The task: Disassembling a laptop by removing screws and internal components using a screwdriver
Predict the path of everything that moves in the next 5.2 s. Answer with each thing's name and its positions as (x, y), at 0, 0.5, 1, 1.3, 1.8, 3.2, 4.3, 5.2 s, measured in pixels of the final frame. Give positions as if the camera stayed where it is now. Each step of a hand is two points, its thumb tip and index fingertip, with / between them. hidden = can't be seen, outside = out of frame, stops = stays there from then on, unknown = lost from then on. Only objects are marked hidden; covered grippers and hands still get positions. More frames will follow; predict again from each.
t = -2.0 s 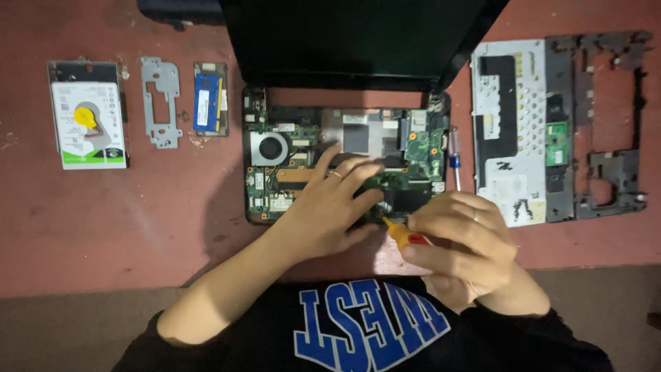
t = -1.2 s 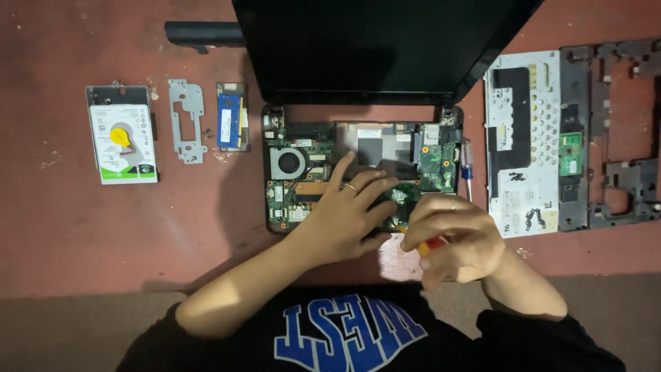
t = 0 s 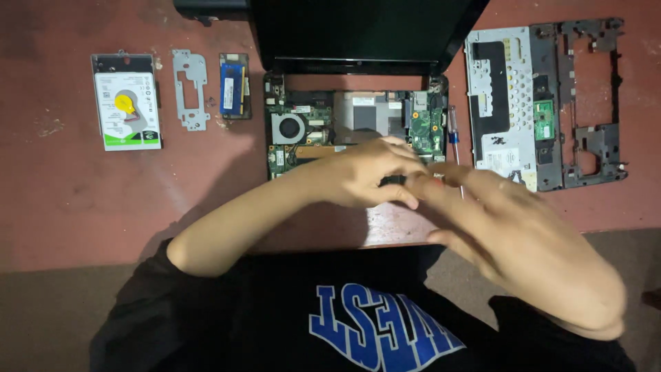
yellow screwdriver with red cap: (432, 181) (409, 183) (424, 189) (442, 186) (430, 196) (409, 181) (420, 147) (239, 189)
left hand: (416, 210)/(404, 199) (415, 212)/(428, 165) (406, 187)/(393, 198) (412, 214)/(436, 178) (395, 187)/(408, 200) (413, 188)/(425, 169) (437, 162)/(429, 135) (262, 206)/(242, 176)
right hand: (438, 239)/(420, 170) (414, 180)/(470, 210) (483, 227)/(424, 194) (422, 192)/(474, 196) (472, 250)/(414, 193) (551, 173)/(552, 161) (512, 171)/(518, 168) (370, 187)/(390, 178)

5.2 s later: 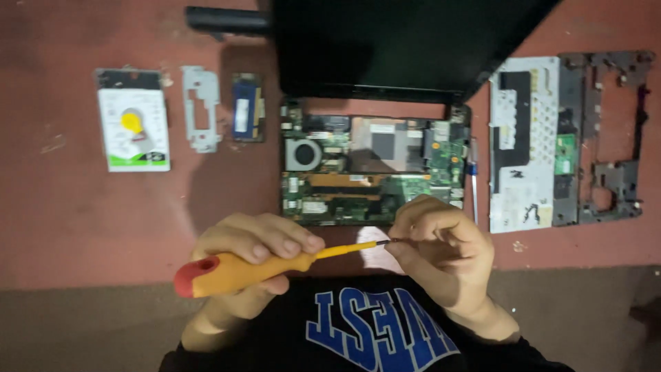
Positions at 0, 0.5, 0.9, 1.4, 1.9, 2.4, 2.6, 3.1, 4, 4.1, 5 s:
yellow screwdriver with red cap: (263, 268) (214, 274) (211, 277) (258, 313) (324, 285) (338, 242) (332, 244) (298, 247) (300, 237) (306, 232) (292, 241)
left hand: (287, 285)/(268, 255) (237, 294)/(215, 261) (236, 298)/(213, 260) (290, 307)/(273, 282) (305, 273)/(295, 240) (295, 234)/(288, 197) (294, 234)/(288, 198) (292, 253)/(275, 186) (287, 256)/(339, 208) (279, 275)/(339, 202) (280, 263)/(307, 226)
right hand: (392, 244)/(416, 242) (356, 248)/(377, 245) (357, 248)/(371, 242) (326, 325)/(343, 287) (350, 305)/(346, 308) (348, 264)/(364, 254) (342, 268)/(354, 253) (317, 272)/(313, 251) (303, 261)/(304, 237) (286, 256)/(320, 220) (252, 262)/(329, 258)

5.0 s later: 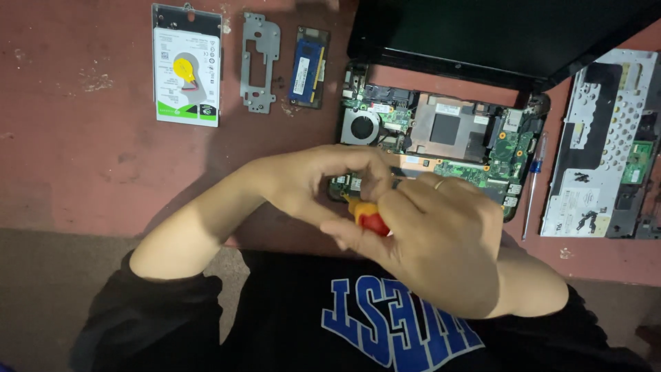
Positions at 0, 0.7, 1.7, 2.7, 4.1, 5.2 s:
yellow screwdriver with red cap: (365, 213) (356, 210) (336, 205) (562, 197) (556, 175) (556, 175)
left hand: (352, 235)/(382, 200) (354, 227)/(395, 214) (341, 239)/(378, 232) (571, 217)/(550, 201) (523, 212)/(535, 203) (468, 209)/(465, 211)
right hand: (321, 231)/(402, 237) (365, 251)/(359, 217) (356, 226)/(353, 222) (604, 226)/(617, 214) (538, 220)/(529, 209) (484, 213)/(492, 202)

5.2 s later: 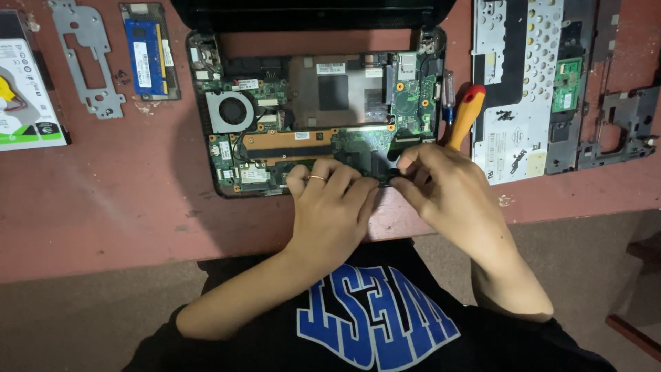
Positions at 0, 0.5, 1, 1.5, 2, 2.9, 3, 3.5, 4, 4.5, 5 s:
yellow screwdriver with red cap: (463, 122) (463, 122) (463, 122) (463, 122) (463, 122) (463, 122) (463, 122) (463, 122) (466, 126) outside (629, 294)
left hand: (373, 183)/(370, 186) (370, 190)/(374, 184) (370, 197)/(375, 187) (373, 191)/(378, 181) (365, 190)/(373, 177) (408, 201)/(410, 191) (429, 210)/(433, 203) (417, 197)/(425, 201) (395, 195)/(398, 189) (390, 208)/(398, 202) (388, 213)/(395, 207)
right hand: (397, 183)/(402, 169) (393, 183)/(399, 166) (392, 182)/(399, 166) (547, 165)/(541, 155) (526, 157)/(523, 149) (541, 177)/(530, 173) (490, 203)/(476, 202) (423, 195)/(414, 203) (455, 144)/(500, 120) (653, 270)/outside (580, 278)/outside

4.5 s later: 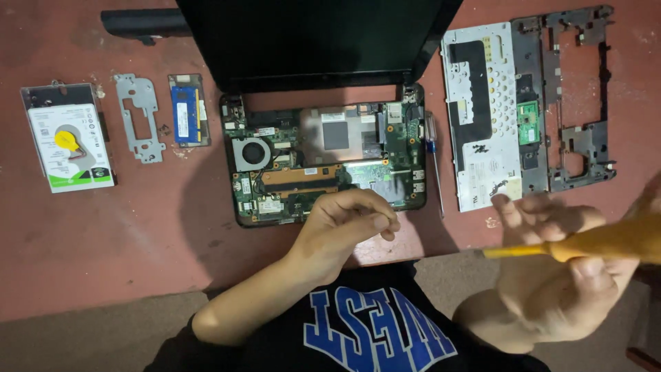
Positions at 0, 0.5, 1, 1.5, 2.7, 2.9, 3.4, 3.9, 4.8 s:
yellow screwdriver with red cap: (604, 242) (576, 278) (544, 309) (538, 291) (445, 232) (441, 233) (423, 227) (418, 233) (413, 237)
left hand: (385, 222)/(391, 217) (383, 226)/(388, 220) (382, 223)/(390, 218) (381, 222)/(384, 211) (369, 216)/(380, 201) (369, 218)/(378, 203) (368, 217)/(376, 205) (363, 217)/(372, 207) (396, 241)/(415, 226)
right hand: (588, 256)/(637, 177) (539, 269)/(607, 251) (495, 285)/(522, 287) (477, 256)/(485, 256) (421, 224)/(470, 249) (415, 225)/(464, 249) (424, 246)/(429, 240) (439, 262)/(444, 234) (420, 252)/(457, 242)

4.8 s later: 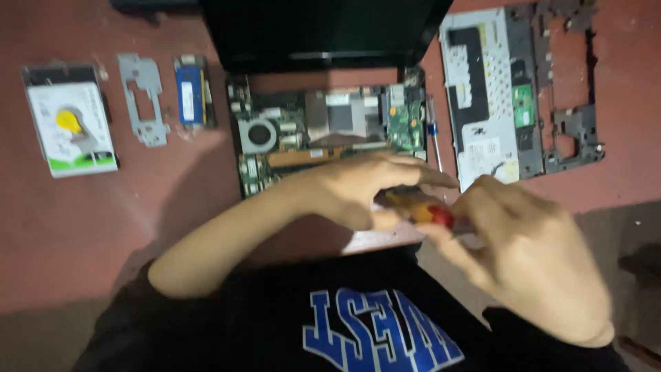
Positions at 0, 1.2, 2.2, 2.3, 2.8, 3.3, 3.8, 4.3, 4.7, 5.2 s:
yellow screwdriver with red cap: (421, 211) (419, 188) (399, 199) (398, 199) (411, 216) (509, 212) (450, 157) (448, 159) (456, 163) (456, 163)
left hand: (404, 216)/(422, 202) (405, 197)/(414, 203) (362, 183)/(401, 192) (361, 183)/(402, 185) (375, 186)/(398, 187) (383, 181)/(387, 188) (384, 181)/(394, 184) (382, 189)/(399, 184) stops
right hand: (431, 222)/(465, 212) (440, 234)/(424, 174) (434, 230)/(417, 213) (435, 236)/(411, 211) (394, 215)/(423, 217) (469, 196)/(538, 183) (442, 166)/(448, 128) (439, 166)/(451, 122) (484, 162)/(500, 136) (512, 168)/(525, 146)

